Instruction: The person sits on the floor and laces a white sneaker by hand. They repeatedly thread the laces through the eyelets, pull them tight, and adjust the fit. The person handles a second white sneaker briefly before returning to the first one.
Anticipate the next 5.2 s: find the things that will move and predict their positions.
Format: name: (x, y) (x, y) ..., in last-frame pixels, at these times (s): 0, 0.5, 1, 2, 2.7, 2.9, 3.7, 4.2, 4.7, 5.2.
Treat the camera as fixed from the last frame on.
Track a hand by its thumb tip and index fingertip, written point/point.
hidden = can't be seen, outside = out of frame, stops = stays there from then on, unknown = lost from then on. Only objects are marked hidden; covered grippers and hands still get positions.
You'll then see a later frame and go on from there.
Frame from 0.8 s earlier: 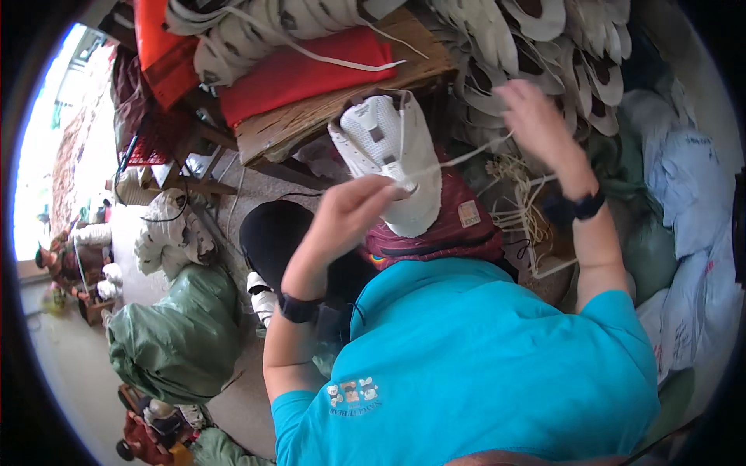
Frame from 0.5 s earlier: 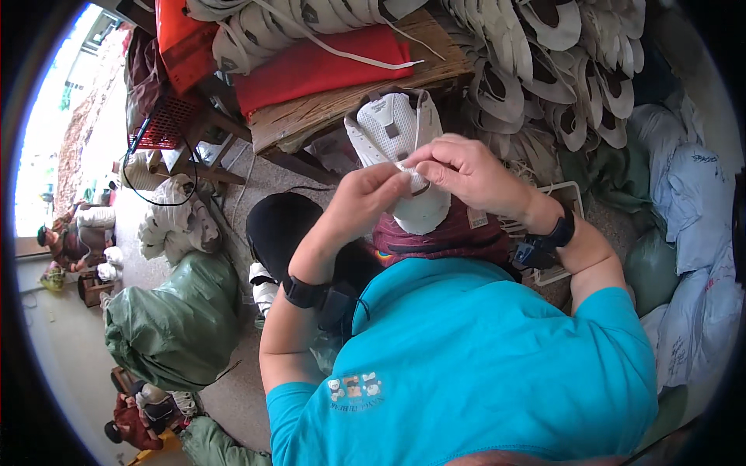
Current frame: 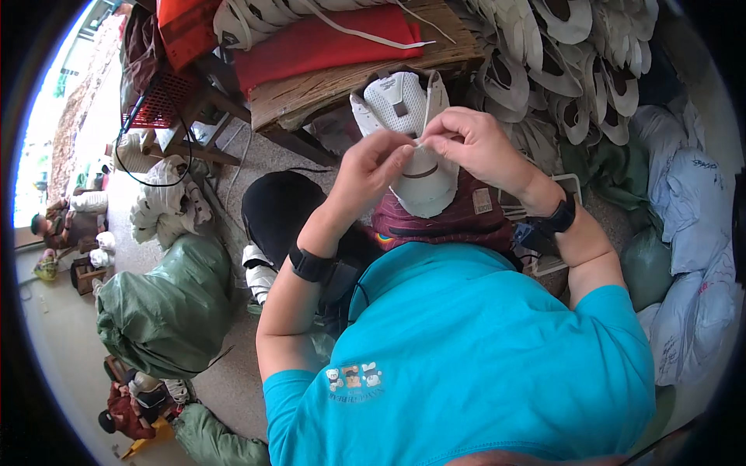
white shoelace: (420, 143) (424, 135) (415, 139) (382, 135) (407, 139) (430, 135) (415, 136) stops
left hand: (408, 150)/(414, 151) (397, 146)/(410, 135) (397, 149)/(406, 139) (315, 145)/(315, 136) (291, 148)/(300, 133) (355, 136)/(361, 125) (380, 154)/(386, 153) (393, 151)/(400, 163) (394, 150)/(392, 161) (383, 151)/(386, 130)
right hand: (432, 145)/(430, 140) (434, 138)/(440, 133) (426, 143)/(427, 138) (436, 136)/(438, 132) (519, 135)/(508, 128) (557, 152)/(552, 145) (459, 131)/(453, 125) (449, 127)/(448, 135) (435, 137)/(448, 147) (433, 137)/(421, 113)

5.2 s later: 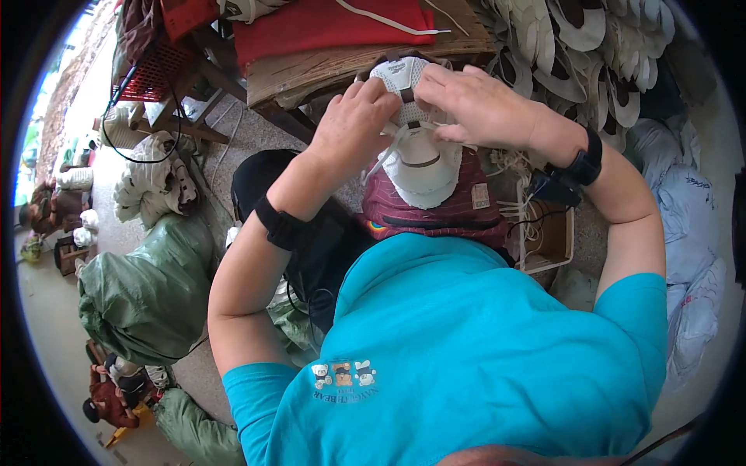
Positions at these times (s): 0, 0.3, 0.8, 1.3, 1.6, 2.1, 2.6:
white shoelace: (417, 125) (425, 125) (424, 123) (451, 133) (451, 130) (432, 117) (404, 105)
left hand: (385, 137)/(391, 116) (396, 125)/(387, 119) (405, 91)/(402, 100) (432, 115)/(432, 113) (444, 118)/(438, 110) (420, 96)/(416, 98) (397, 94)/(397, 97)
right hand: (439, 128)/(430, 101) (450, 126)/(433, 105) (446, 125)/(439, 103) (449, 120)/(448, 102) (455, 119)/(441, 100) (442, 115)/(447, 111) (406, 104)/(409, 102)

